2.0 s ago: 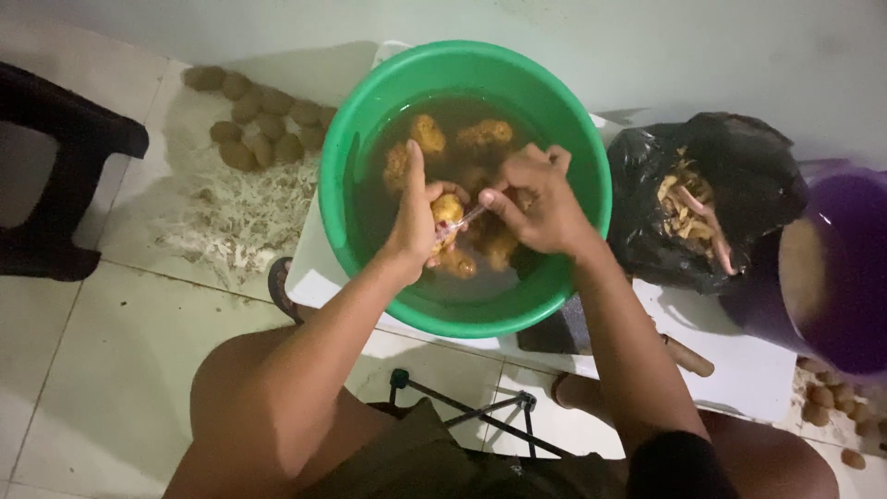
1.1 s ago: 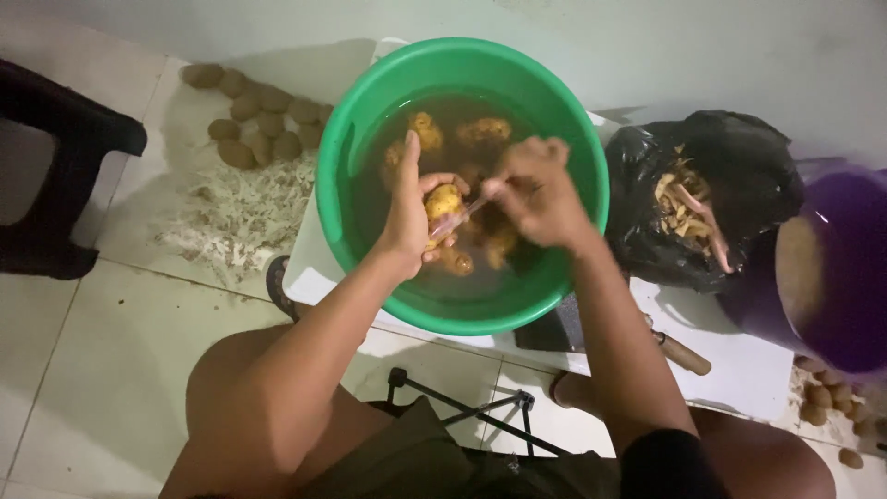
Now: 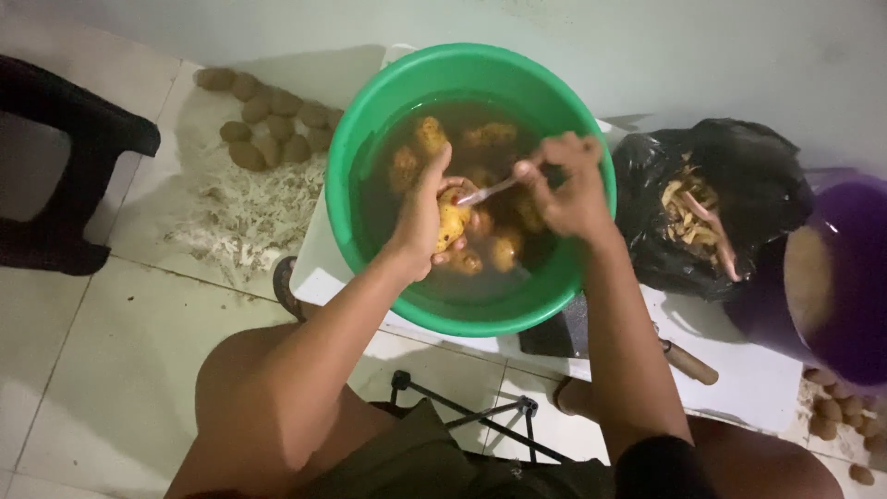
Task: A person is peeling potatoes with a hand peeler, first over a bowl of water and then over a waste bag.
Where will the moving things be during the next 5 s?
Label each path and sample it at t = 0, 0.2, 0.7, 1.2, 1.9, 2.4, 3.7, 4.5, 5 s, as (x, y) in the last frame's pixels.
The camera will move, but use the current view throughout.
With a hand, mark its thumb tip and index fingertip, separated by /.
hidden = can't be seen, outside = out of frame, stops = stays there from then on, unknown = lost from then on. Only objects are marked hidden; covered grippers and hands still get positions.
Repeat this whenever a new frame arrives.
oblong yellow potato: (450, 220) (451, 217) (452, 212) (433, 197) (441, 218) (449, 225) stops
toothbrush with red and white bristles: (489, 191) (488, 194) (480, 212) (477, 206) (491, 184) (477, 221) (497, 200) (490, 211) (478, 225)
left hand: (441, 143)/(475, 195) (443, 145)/(476, 192) (441, 148)/(474, 193) (413, 135)/(436, 180) (456, 169)/(457, 196) (465, 190)/(456, 222) (459, 184)/(454, 213) stops
right hand: (519, 164)/(531, 175) (521, 167)/(529, 181) (491, 188)/(509, 202) (496, 184)/(514, 187) (524, 159)/(528, 167) (491, 193)/(504, 203) (524, 170)/(531, 177) (506, 181)/(517, 191) (488, 194)/(505, 205)

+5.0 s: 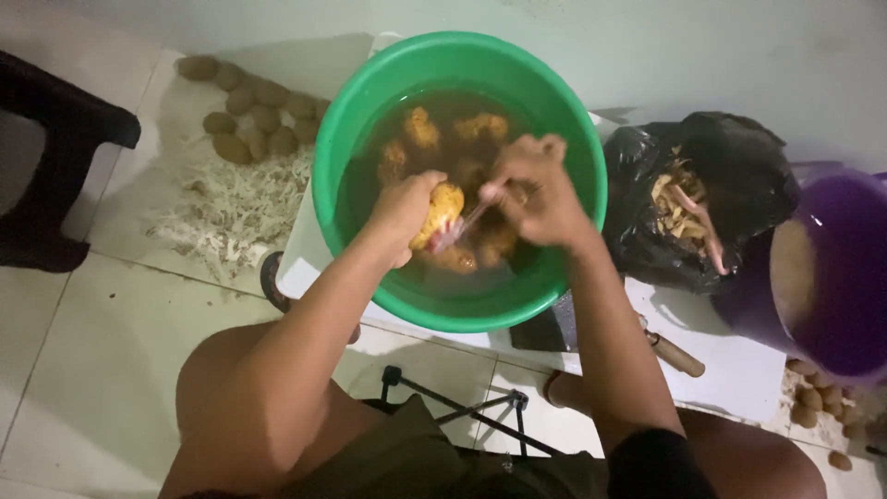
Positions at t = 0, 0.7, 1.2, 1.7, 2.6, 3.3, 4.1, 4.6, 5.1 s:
oblong yellow potato: (438, 212) (437, 206) (406, 168) (422, 193) (424, 208) (426, 211) (412, 180) (421, 198) (421, 200)
toothbrush with red and white bristles: (468, 219) (469, 219) (461, 217) (472, 143) (474, 170) (473, 165) (466, 182) (474, 165) (462, 180)
left hand: (444, 174)/(448, 203) (438, 157)/(461, 196) (386, 115)/(429, 130) (434, 149)/(444, 179) (439, 174)/(443, 197) (432, 176)/(442, 198) (382, 123)/(402, 156) (406, 138)/(422, 184) (402, 135)/(430, 190)
right hand: (479, 188)/(495, 198) (481, 192)/(496, 201) (459, 195)/(479, 192) (496, 97)/(508, 119) (493, 120)/(494, 134) (492, 117)/(500, 132) (488, 142)/(500, 153) (491, 123)/(499, 132) (477, 127)/(486, 137)

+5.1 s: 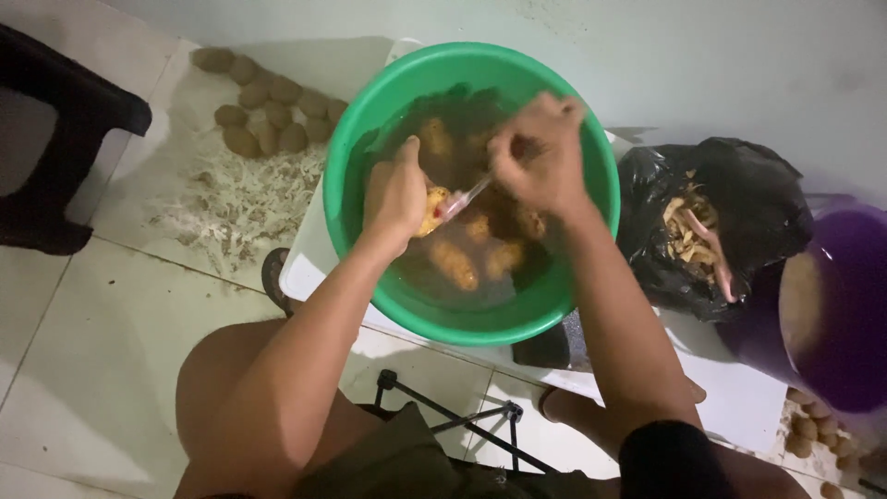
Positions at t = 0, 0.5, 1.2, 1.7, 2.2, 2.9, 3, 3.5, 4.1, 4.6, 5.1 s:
oblong yellow potato: (432, 209) (445, 214) (438, 214) (442, 215) (431, 203) (446, 199) stops
toothbrush with red and white bristles: (474, 191) (464, 213) (482, 191) (466, 212) (498, 181) (498, 176) (490, 182) (496, 180) (488, 188) (495, 180) (495, 178)
left hand: (418, 143)/(441, 200) (419, 136)/(442, 182) (414, 139)/(424, 202) (419, 139)/(441, 188) (408, 134)/(440, 151) (441, 226)/(454, 208) (447, 224)/(450, 213) (440, 231)/(434, 219) (439, 229)/(433, 220) (439, 231)/(432, 219) (443, 226)/(442, 218)
right hand: (493, 139)/(501, 149) (478, 163)/(493, 179) (511, 138)/(518, 159) (485, 160)/(499, 176) (532, 138)/(537, 156) (517, 133)/(525, 143) (506, 140)/(516, 151) (522, 131)/(529, 147) (511, 137)/(517, 152) (520, 132)/(529, 150) (519, 134)/(525, 148)

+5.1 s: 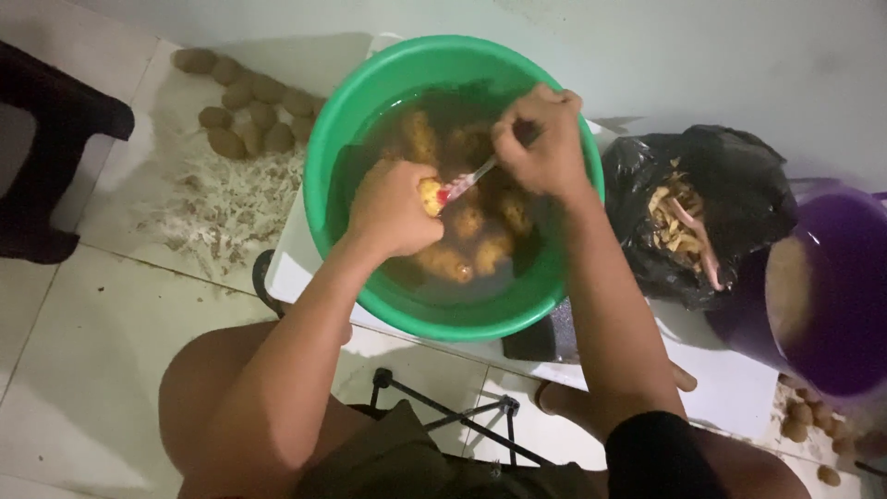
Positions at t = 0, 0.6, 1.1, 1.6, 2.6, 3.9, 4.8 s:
toothbrush with red and white bristles: (478, 172) (480, 166) (460, 192) (481, 160) (452, 190) (447, 198) (464, 171)
left hand: (427, 221)/(425, 213) (423, 224)/(413, 212) (427, 222)/(432, 213) (433, 208)/(430, 165) (414, 162)/(420, 197) (417, 167)/(422, 206) (412, 167)/(420, 198)
right hand: (501, 126)/(507, 140) (507, 120)/(512, 136) (479, 140)/(484, 158) (517, 122)/(521, 133) (476, 142)/(482, 155) (459, 148)/(470, 158) (497, 123)/(507, 140)

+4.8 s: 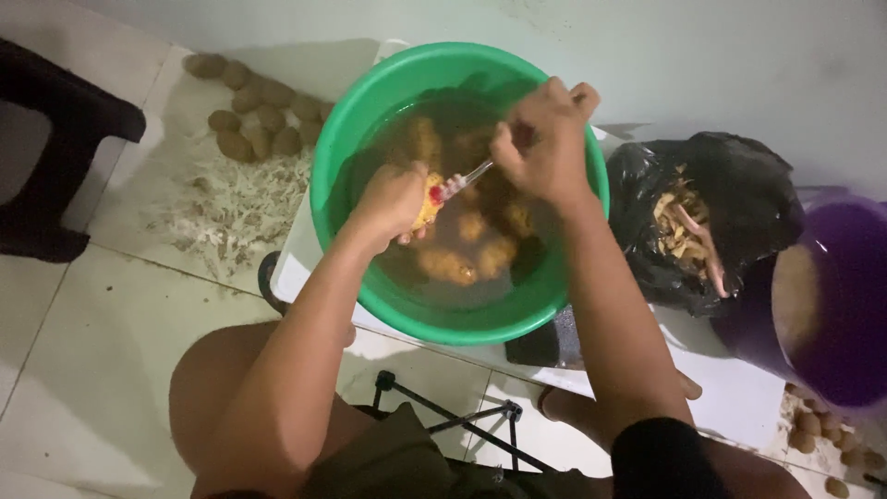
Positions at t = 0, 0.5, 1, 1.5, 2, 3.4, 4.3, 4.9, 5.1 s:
oblong yellow potato: (428, 200) (434, 190) (424, 198) (425, 195) (420, 181) (417, 187) (421, 182) (425, 186) (432, 199)
toothbrush with red and white bristles: (470, 176) (450, 199) (456, 194) (488, 169) (472, 192) (454, 192) (489, 174) (498, 168) (481, 172)
left hand: (419, 171)/(426, 201) (417, 173)/(423, 214) (417, 178)/(420, 200) (416, 157)/(438, 193) (423, 140)/(440, 169) (407, 154)/(430, 183) (406, 145)/(451, 161) (427, 139)/(442, 174) (434, 152)/(467, 182)
right hand: (504, 129)/(513, 145) (477, 150)/(492, 162) (487, 141)/(495, 155) (526, 124)/(535, 141) (484, 159)/(500, 160) (489, 140)/(499, 159) (522, 123)/(536, 150) (530, 129)/(538, 145) (508, 126)/(519, 147)

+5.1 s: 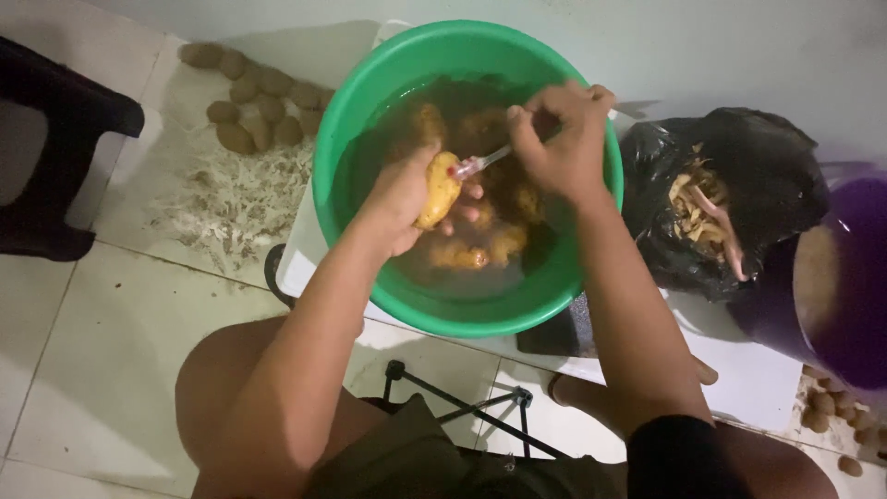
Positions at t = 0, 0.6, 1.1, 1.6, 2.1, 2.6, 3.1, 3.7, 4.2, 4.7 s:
oblong yellow potato: (438, 190) (435, 191) (442, 191) (438, 189) (445, 189) (436, 189) (441, 182) (437, 184) (445, 176) (448, 206)
toothbrush with red and white bristles: (488, 159) (484, 176) (460, 209) (481, 175) (459, 210) (483, 175) (465, 203) (505, 152) (474, 199) (487, 178)
left hand: (438, 140)/(473, 171) (432, 147)/(454, 170) (429, 165)/(441, 176) (432, 147)/(448, 165) (439, 147)/(448, 181) (427, 148)/(445, 166) (422, 155)/(454, 188) (434, 140)/(455, 165) (438, 107)/(463, 144) (465, 167)/(449, 190)
right hand: (515, 111)/(527, 132) (520, 118)/(524, 140) (472, 150)/(490, 172) (507, 119)/(520, 143) (475, 151)/(494, 174) (513, 119)/(520, 138) (489, 144)/(497, 166) (537, 108)/(542, 126) (459, 173)/(480, 169) (507, 122)/(515, 145)

